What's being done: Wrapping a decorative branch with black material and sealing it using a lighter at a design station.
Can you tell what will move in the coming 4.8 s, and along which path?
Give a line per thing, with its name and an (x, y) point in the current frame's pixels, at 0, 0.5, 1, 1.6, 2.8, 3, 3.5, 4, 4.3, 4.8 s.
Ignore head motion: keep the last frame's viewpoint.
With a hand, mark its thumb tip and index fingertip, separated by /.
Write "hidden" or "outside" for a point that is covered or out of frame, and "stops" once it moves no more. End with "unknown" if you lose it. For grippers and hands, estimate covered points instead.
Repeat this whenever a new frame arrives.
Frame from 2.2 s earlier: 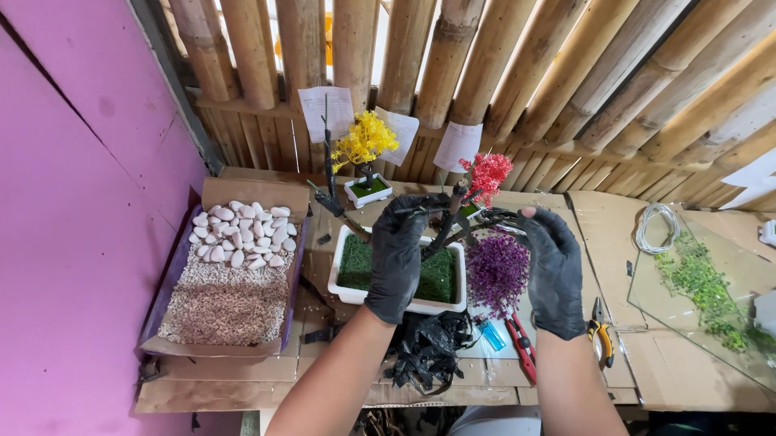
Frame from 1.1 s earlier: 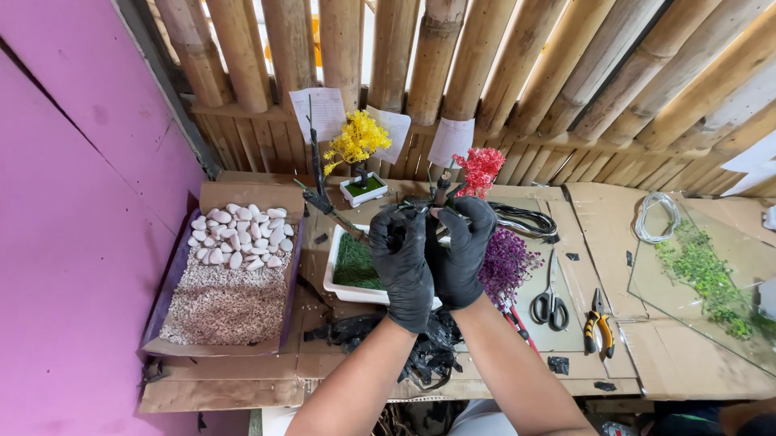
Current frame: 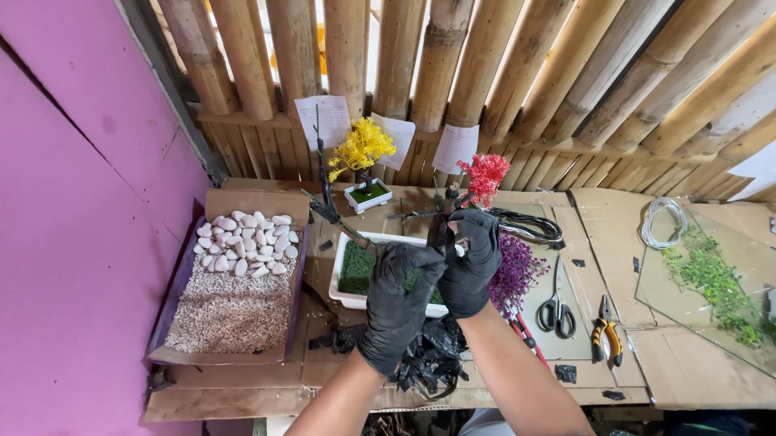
black plastic strip: (447, 226) (452, 225) (452, 230) (465, 207) (400, 165) (400, 164) (408, 162) (454, 181) (465, 186) (437, 231)
left hand: (444, 261)/(441, 249) (408, 232)/(417, 215) (443, 221)/(438, 203) (441, 216)/(445, 207) (436, 190)/(447, 173) (440, 188)/(450, 173) (448, 176)/(444, 165) (429, 181)/(426, 174) (417, 198)/(425, 188) (422, 221)/(423, 218)
right hand: (439, 224)/(453, 218) (471, 227)/(482, 225) (461, 242)/(473, 244) (481, 197)/(486, 195) (423, 174)/(401, 163) (421, 162)/(402, 160) (419, 141)/(409, 152) (461, 136)/(456, 137) (485, 174)/(495, 151) (481, 283)/(490, 255)

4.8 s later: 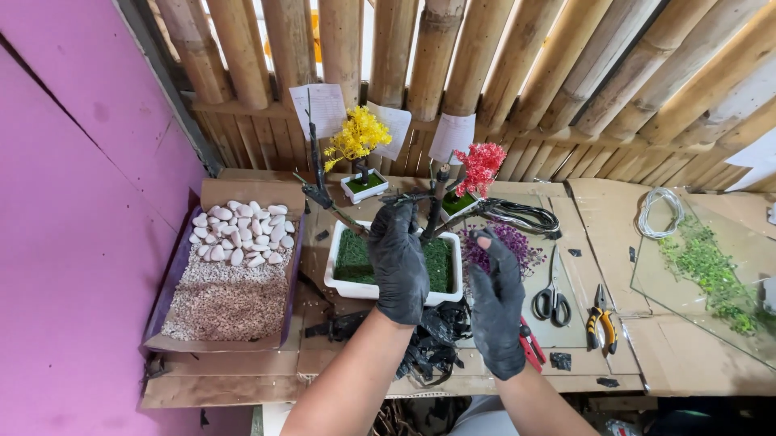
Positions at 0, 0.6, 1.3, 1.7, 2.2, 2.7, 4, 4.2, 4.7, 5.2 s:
black plastic strip: (429, 218) (435, 219) (436, 225) (448, 226) (457, 211) (447, 209) (424, 191) (415, 172) (414, 183) (410, 183)
left hand: (414, 208)/(416, 205) (435, 219)/(430, 224) (450, 255)/(443, 269) (414, 391)/(423, 381) (322, 426)/(335, 413) (404, 281)/(406, 263) (409, 189)/(411, 180) (416, 192)/(418, 185) (430, 194)/(427, 189) (422, 186)/(419, 183)
right hand: (472, 268)/(481, 240) (466, 272)/(472, 250) (433, 209)/(442, 207) (455, 227)/(462, 225) (471, 214)/(482, 209) (463, 219)/(474, 204) (430, 185)/(430, 176) (426, 164)/(423, 171) (414, 163)/(407, 176) (399, 170)/(392, 180)

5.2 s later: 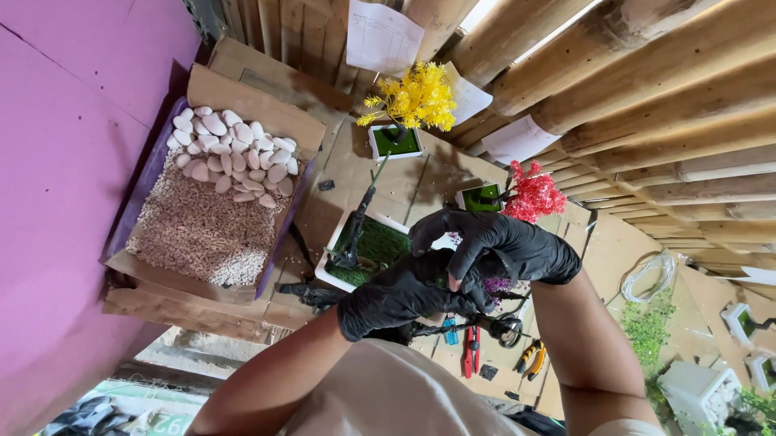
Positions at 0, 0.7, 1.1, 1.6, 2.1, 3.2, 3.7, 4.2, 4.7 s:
black plastic strip: (458, 294) (470, 310) (526, 320) (465, 353) (468, 369) (505, 322) (518, 334) (521, 321) (561, 328)
left hand: (469, 296)/(467, 283) (452, 305)/(442, 296) (459, 319)/(458, 309) (462, 356)/(465, 344) (469, 403)/(469, 387) (513, 344)/(515, 334) (487, 333)/(490, 313) (503, 325)/(499, 315) (488, 320)/(489, 306)
right hand: (455, 294)/(439, 279) (583, 227)/(570, 223) (567, 323)/(553, 318) (482, 361)/(470, 339) (466, 349)/(461, 344) (529, 344)/(520, 330) (560, 344)/(535, 322) (572, 317)/(551, 286) (532, 329)/(532, 322)

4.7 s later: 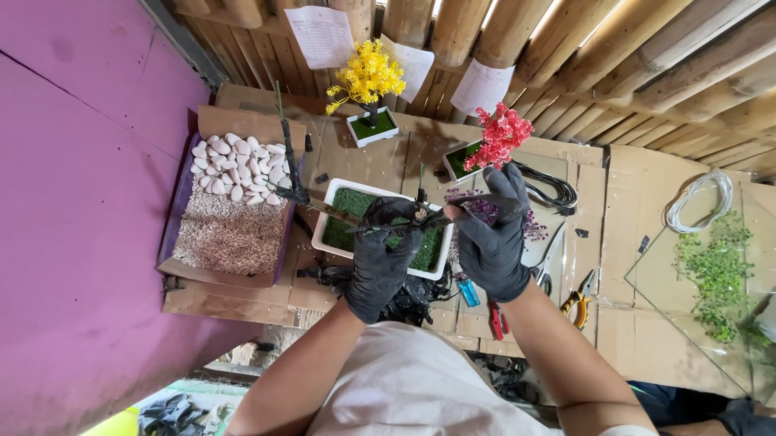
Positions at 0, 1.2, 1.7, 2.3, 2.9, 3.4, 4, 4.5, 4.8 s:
black plastic strip: (475, 203) (437, 224) (423, 239) (422, 222) (420, 191) (417, 181) (425, 215) (416, 223) (421, 230)
left hand: (428, 225)/(425, 212) (407, 221)/(422, 216) (427, 228)/(418, 210) (403, 198)/(422, 187) (427, 194)/(438, 194) (408, 183)/(412, 192) (407, 176)/(412, 184) (419, 191)/(420, 197) (411, 184)/(410, 187)
right hand: (451, 213)/(445, 203) (425, 236)/(427, 228) (425, 257)/(425, 243) (444, 206)/(435, 218) (427, 170)/(417, 177) (432, 166)/(420, 172) (433, 217)/(438, 192) (416, 221)/(417, 213) (425, 234)/(427, 229)

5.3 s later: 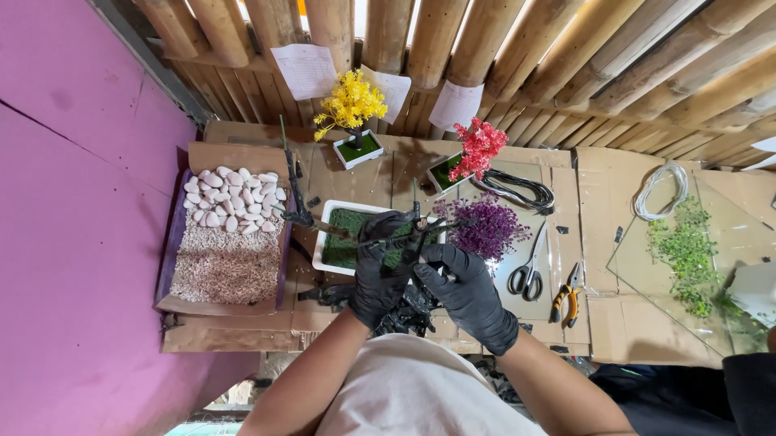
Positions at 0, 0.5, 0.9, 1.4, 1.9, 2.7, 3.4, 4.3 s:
black plastic strip: (413, 251) (423, 247) (425, 222) (425, 224) (415, 211) (409, 202) (416, 213) (414, 214)
left hand: (413, 236)/(404, 219) (426, 224)/(415, 218) (419, 226)/(420, 215) (389, 222)/(413, 213) (429, 226)/(417, 210) (421, 212)/(394, 194) (421, 210)/(411, 195) (405, 210)/(397, 191)
right hand: (419, 270)/(425, 258) (426, 237)/(424, 232) (429, 235)/(423, 222) (428, 224)/(429, 216) (424, 205)/(422, 193) (400, 198)/(406, 197) (418, 218)/(418, 194) (417, 213)/(419, 196)

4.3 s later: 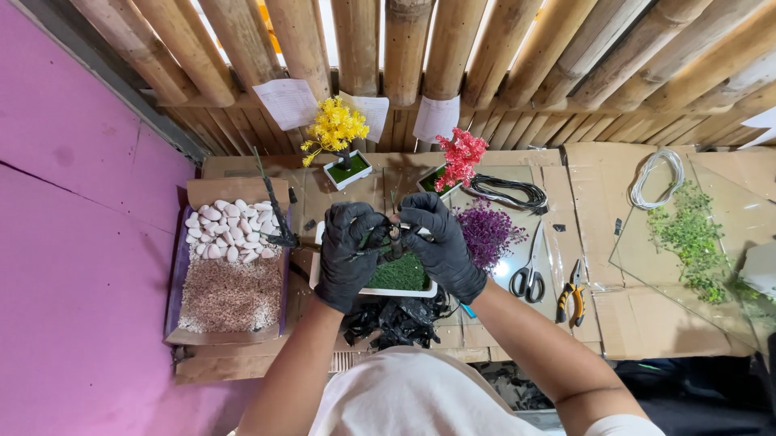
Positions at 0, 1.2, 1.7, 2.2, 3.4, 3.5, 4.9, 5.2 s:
black plastic strip: (395, 230) (406, 252) (400, 262) (384, 274) (378, 271) (381, 277) (393, 263) (393, 256)
left hand: (388, 227)/(378, 210) (365, 258)/(357, 244) (387, 281)/(374, 280) (395, 253)/(383, 251) (403, 236)/(381, 241) (395, 238)/(373, 244) (391, 261)/(401, 259) (400, 264)/(406, 269)
right hand: (396, 229)/(396, 213) (412, 267)/(415, 253) (403, 273)/(409, 259) (392, 277)/(389, 274) (376, 284)/(378, 272) (379, 296)/(378, 284) (399, 270)/(396, 257) (390, 260)/(388, 258)

